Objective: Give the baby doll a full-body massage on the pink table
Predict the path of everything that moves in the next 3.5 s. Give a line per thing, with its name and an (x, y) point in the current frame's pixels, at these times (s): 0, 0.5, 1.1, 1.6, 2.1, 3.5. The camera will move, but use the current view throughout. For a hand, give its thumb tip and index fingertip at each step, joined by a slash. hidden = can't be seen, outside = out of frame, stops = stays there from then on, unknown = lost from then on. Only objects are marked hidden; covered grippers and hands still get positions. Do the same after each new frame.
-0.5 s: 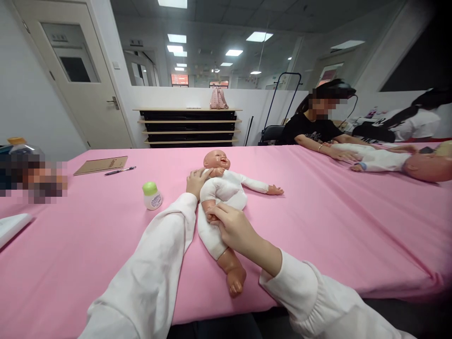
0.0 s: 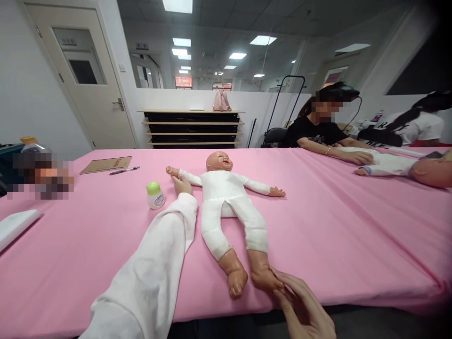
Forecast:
right hand: (278, 290)/(277, 279) (284, 298)/(283, 277) (258, 187)/(250, 191) (270, 178)/(259, 177) (279, 181)/(275, 175) (277, 178)/(275, 173)

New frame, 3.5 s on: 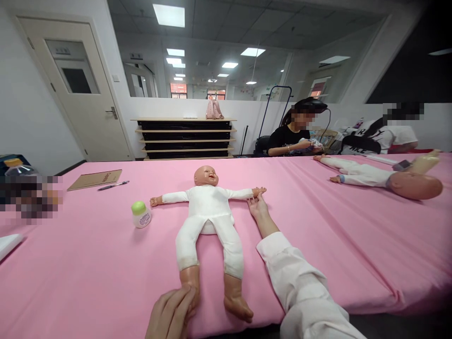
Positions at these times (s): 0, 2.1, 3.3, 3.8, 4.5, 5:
baby doll in white bodysuit: (209, 210) (201, 195) (206, 204) (210, 208) (207, 202) (208, 200)
right hand: (260, 192)/(258, 187) (221, 171)/(220, 166) (242, 171)/(239, 167) (251, 178)/(245, 176) (204, 193)/(200, 187) (218, 176)/(215, 174)

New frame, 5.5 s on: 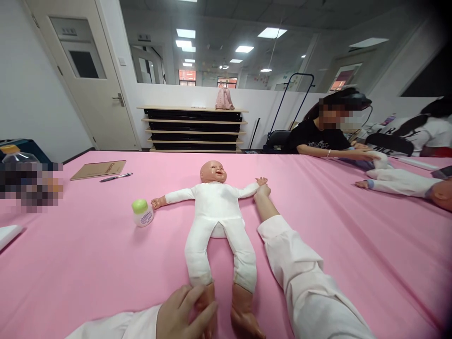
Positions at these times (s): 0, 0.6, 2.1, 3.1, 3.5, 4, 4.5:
left hand: (209, 313)/(213, 301) (208, 303)/(220, 293) (204, 304)/(208, 283) (223, 306)/(228, 296) (219, 323)/(216, 320) (216, 228)/(221, 225) (258, 181)/(256, 180)

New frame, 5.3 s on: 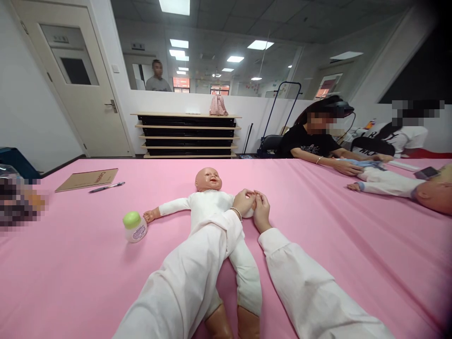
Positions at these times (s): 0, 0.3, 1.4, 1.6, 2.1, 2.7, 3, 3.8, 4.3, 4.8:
left hand: (254, 195)/(255, 195) (255, 195)/(253, 195) (254, 193)/(251, 196) (253, 191)/(251, 196) (253, 192)/(249, 195) (254, 197)/(251, 197) (250, 190)/(248, 196) (250, 190)/(250, 196) (209, 189)/(213, 185) (161, 217)/(158, 205)
right hand: (257, 194)/(255, 192) (258, 192)/(252, 192) (254, 194)/(252, 196) (257, 192)/(253, 196) (253, 194)/(250, 191) (256, 192)/(250, 195) (252, 194)/(250, 194) (253, 194)/(250, 193) (269, 197)/(267, 196) (268, 201)/(266, 197)

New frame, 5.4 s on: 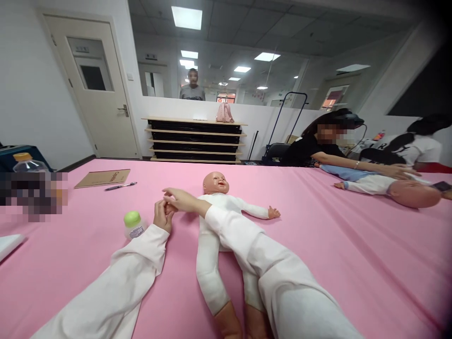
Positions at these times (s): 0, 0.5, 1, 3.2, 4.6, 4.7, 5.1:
right hand: (166, 196)/(162, 192) (165, 198)/(163, 199) (164, 199)/(162, 199) (170, 197)/(166, 202) unknown

